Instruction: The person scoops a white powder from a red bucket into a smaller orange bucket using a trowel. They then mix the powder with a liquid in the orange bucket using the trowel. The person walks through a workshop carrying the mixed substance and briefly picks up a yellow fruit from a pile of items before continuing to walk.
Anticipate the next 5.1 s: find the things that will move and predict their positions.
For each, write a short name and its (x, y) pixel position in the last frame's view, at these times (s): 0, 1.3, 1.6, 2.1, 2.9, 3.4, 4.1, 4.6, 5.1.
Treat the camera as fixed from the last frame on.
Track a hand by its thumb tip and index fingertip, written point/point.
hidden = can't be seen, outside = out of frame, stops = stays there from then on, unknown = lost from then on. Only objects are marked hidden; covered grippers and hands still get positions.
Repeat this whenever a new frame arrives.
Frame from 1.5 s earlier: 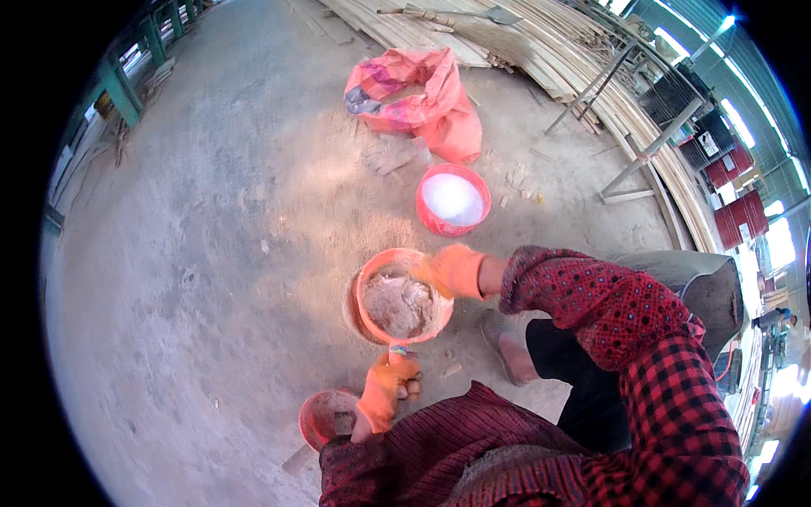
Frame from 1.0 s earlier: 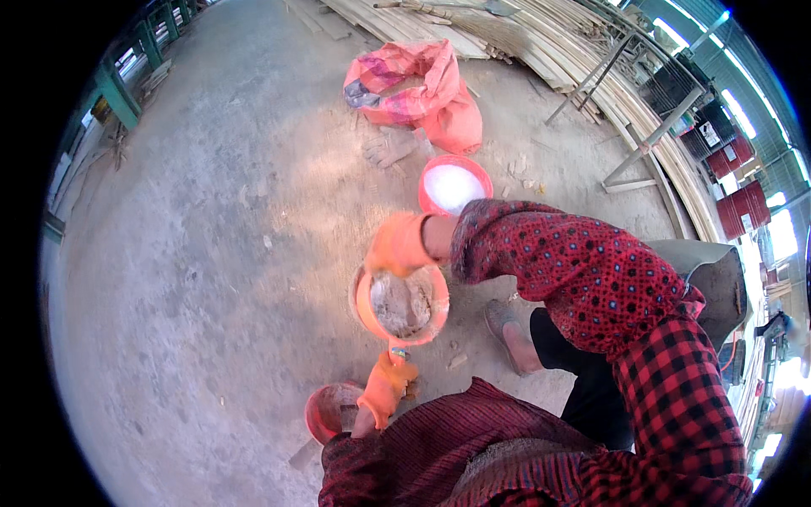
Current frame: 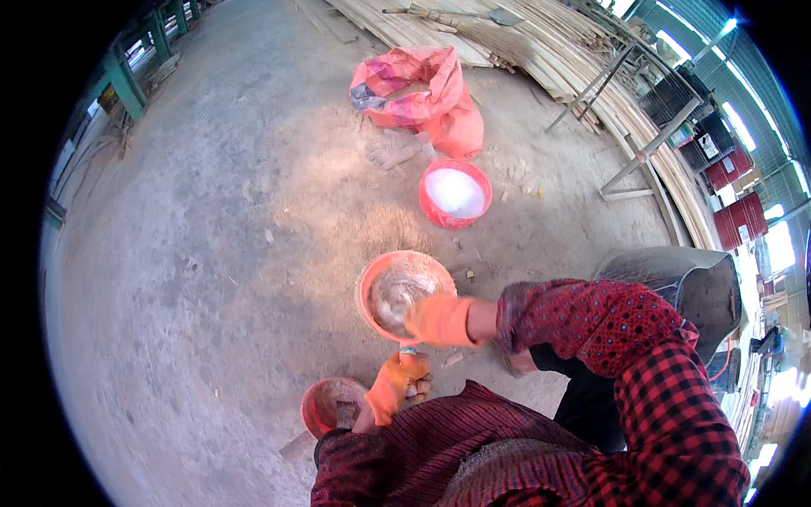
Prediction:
orange handled mixing bucket: (405, 297) (406, 299) (408, 303) (430, 305) (411, 300) (402, 289) (400, 276) (405, 269) (394, 277)
paste-covered gray-handled trowel: (403, 312) hidden hidden (447, 336) (404, 280) (414, 313) (446, 212) (492, 182) (451, 194)
left hand: (428, 366)/(424, 362) (420, 368)/(419, 357) (411, 374)/(411, 361) (427, 366)/(422, 360) (413, 367)/(409, 356) (414, 357)/(407, 342) (412, 345)/(409, 336) (409, 345)/(410, 332) (405, 350)/(403, 337)
right hand: (433, 326)/(425, 318) (451, 332)/(443, 329) (417, 315)/(402, 313) (476, 331)/(467, 326) (408, 268)/(404, 259) (441, 325)/(437, 315) (491, 202)/(477, 198) (503, 191)/(503, 190) (463, 199)/(468, 194)

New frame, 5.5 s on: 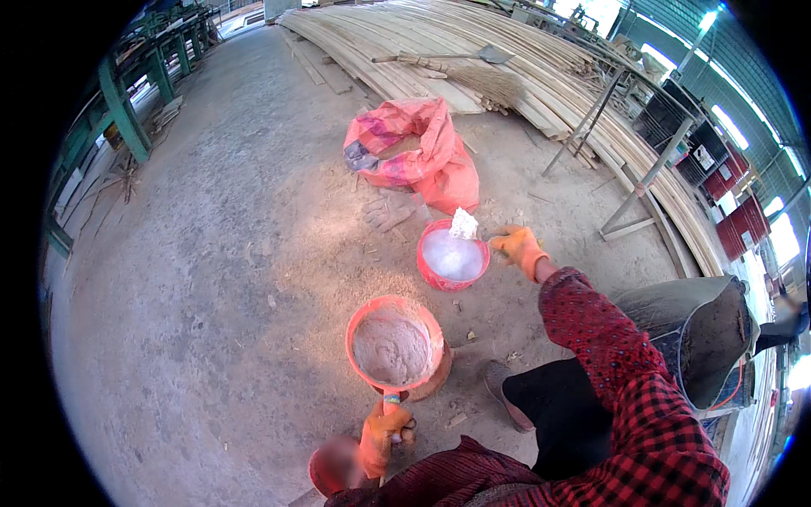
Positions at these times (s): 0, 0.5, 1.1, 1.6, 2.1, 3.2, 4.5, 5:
orange handled mixing bucket: (394, 343) (399, 356) (407, 373) (417, 369) (403, 372) (410, 364) (355, 358) (338, 380)
paste-covered gray-handled trowel: (480, 233) (405, 337) (410, 358) (436, 388) (412, 380) (425, 396) (394, 388) (346, 377)
left hand: (403, 417)/(403, 403) (423, 424)/(415, 409) (414, 435)/(412, 425) (423, 425)/(420, 421) (419, 428)/(417, 422) (416, 422)/(416, 418) (373, 437)/(371, 416) (373, 452)/(367, 434)
right hand: (486, 243)/(488, 238) (432, 351)/(424, 335) (421, 353)/(408, 339) (433, 394)/(438, 391) (427, 370)/(426, 363) (427, 393)/(433, 404) (419, 389)/(411, 376) (366, 378)/(351, 363)

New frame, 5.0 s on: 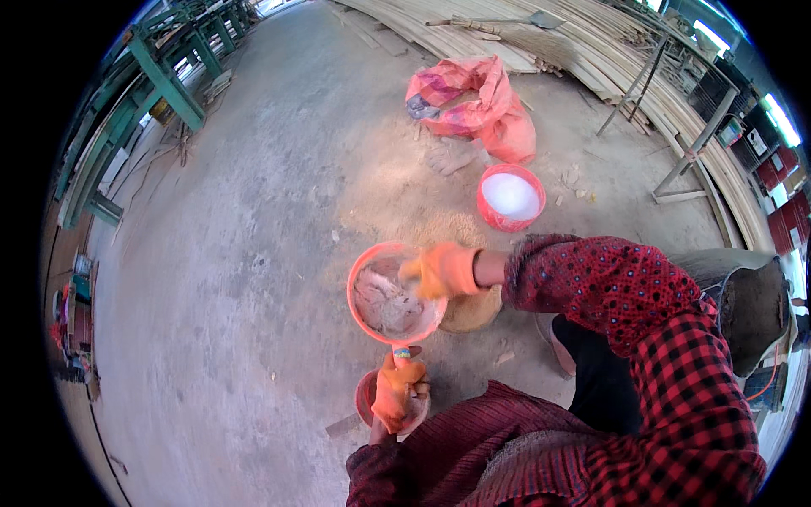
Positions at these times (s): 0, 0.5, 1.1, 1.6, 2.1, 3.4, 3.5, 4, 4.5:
orange handled mixing bucket: (397, 294) (411, 288) (381, 275) (372, 271) (317, 312) (326, 323) (356, 321) stops
paste-covered gray-handled trowel: (405, 289) (399, 292) (392, 295) (392, 261) (327, 315) (327, 315) (327, 315) (325, 333) (349, 335)
black-handled putty knife: (380, 412) (380, 412) (380, 412) (380, 412) (380, 412) (366, 289) (360, 311) (335, 315) (372, 327)
left hand: (423, 366)/(418, 351) (430, 364)/(429, 350) (410, 352)/(411, 333) (403, 349)/(410, 326) (347, 354)/(356, 343) (352, 348)/(331, 342) (358, 345)/(339, 342) (360, 333)/(357, 332) (390, 333)/(394, 336)
right hand: (424, 290)/(411, 278) (430, 300)/(418, 294) (431, 305)/(411, 298) (424, 265)/(404, 247) (417, 300)/(422, 303) (386, 290)/(380, 279) (387, 311)/(379, 297) (370, 316)/(370, 307) (406, 324)/(408, 317)

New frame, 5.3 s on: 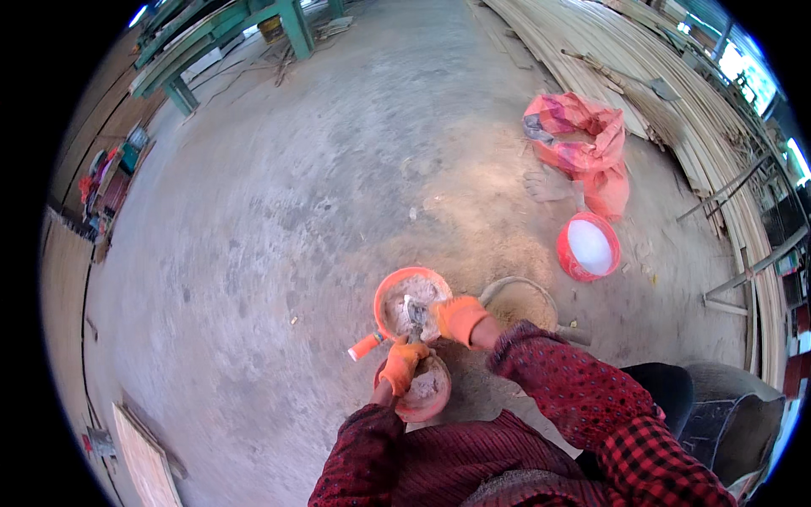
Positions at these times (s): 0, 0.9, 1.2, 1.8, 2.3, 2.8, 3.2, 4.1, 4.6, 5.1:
paste-covered gray-handled trowel: (414, 324) (411, 313) (413, 325) (413, 329) (410, 326) (402, 323) (414, 322) (389, 328) (393, 326) (433, 322)
black-handled putty knife: (423, 308) (443, 282) (425, 305) (427, 320) (440, 290) (431, 295) (435, 285) (439, 296) (436, 303) (457, 298)
left hand: (428, 351)/(427, 344) (405, 329)/(411, 334) (405, 328)/(414, 336) (422, 343)/(415, 338) (406, 345)/(393, 338) (408, 337)/(395, 333) (410, 339)/(395, 331) (385, 323)/(396, 330) (397, 325)/(401, 319) (426, 335)/(429, 329)
right hand: (443, 321)/(446, 316) (459, 296)/(462, 292) (440, 320)/(441, 312) (443, 337)/(444, 333) (445, 306)/(448, 306) (445, 314)/(448, 311) (446, 301)/(450, 298) (455, 304)/(459, 301) (455, 311)/(461, 311) (465, 314)/(467, 306)

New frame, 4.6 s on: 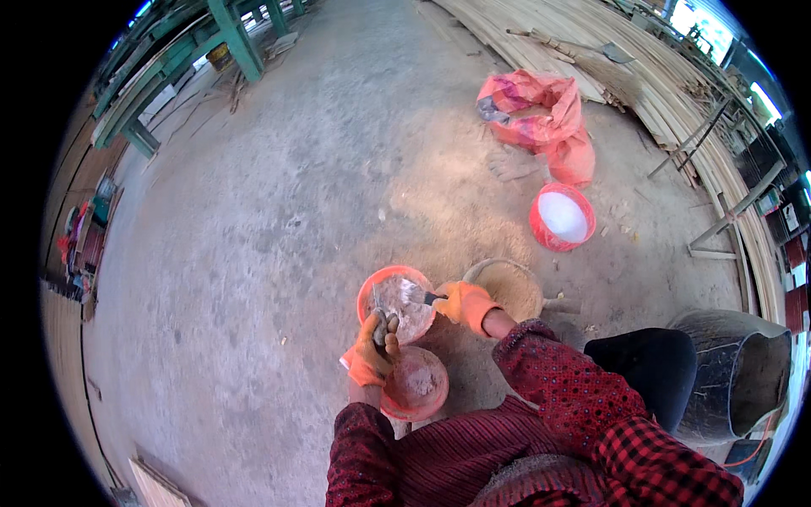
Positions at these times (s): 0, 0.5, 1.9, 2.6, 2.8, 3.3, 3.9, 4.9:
orange handled mixing bucket: (397, 304) (397, 304) (397, 304) (397, 304) (397, 304) (397, 304) (404, 301) (406, 277)
paste-covered gray-handled trowel: (381, 326) (418, 316) (400, 314) (387, 334) (397, 314) (410, 324) (421, 327) (413, 260)
black-handled putty knife: (422, 297) (444, 287) (434, 291) (420, 292) (446, 293) (428, 379) (437, 394) (437, 394)
left hand: (386, 324)/(390, 319) (416, 330)/(419, 323) (393, 318)/(409, 322) (391, 346)/(385, 337) (391, 334)/(386, 329) (412, 330)/(415, 332) (381, 337)/(375, 346) (421, 331)/(414, 325)
right hand: (441, 301)/(448, 300) (452, 303)/(453, 295) (445, 304)/(446, 298) (432, 312)/(433, 294) (450, 313)/(450, 297) (440, 387)/(441, 377) (500, 312)/(501, 310) (430, 263)/(432, 256)

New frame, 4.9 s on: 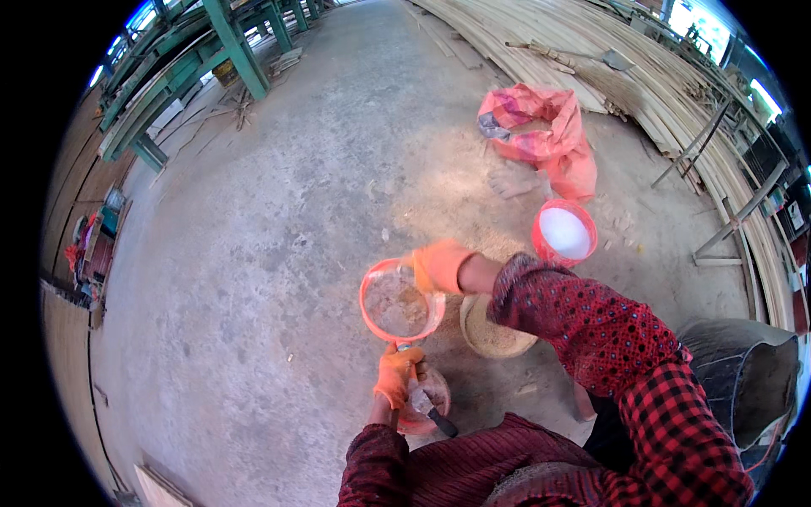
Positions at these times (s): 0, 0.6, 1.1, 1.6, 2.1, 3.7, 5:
orange handled mixing bucket: (402, 300) (447, 299) (460, 306) (458, 251) (502, 166) hidden hidden
paste-covered gray-handled trowel: (411, 281) (446, 275) (434, 307) (427, 278) (485, 193) hidden hidden
left hand: (419, 352)/(412, 346) (446, 364)/(439, 349) (444, 369)/(441, 359) (440, 329)/(433, 324) (457, 232)/(456, 238) unknown
right hand: (426, 285)/(428, 278) (446, 273)/(450, 278) (457, 293)/(446, 292) (465, 277)/(457, 272) (520, 192)/(513, 168) unknown

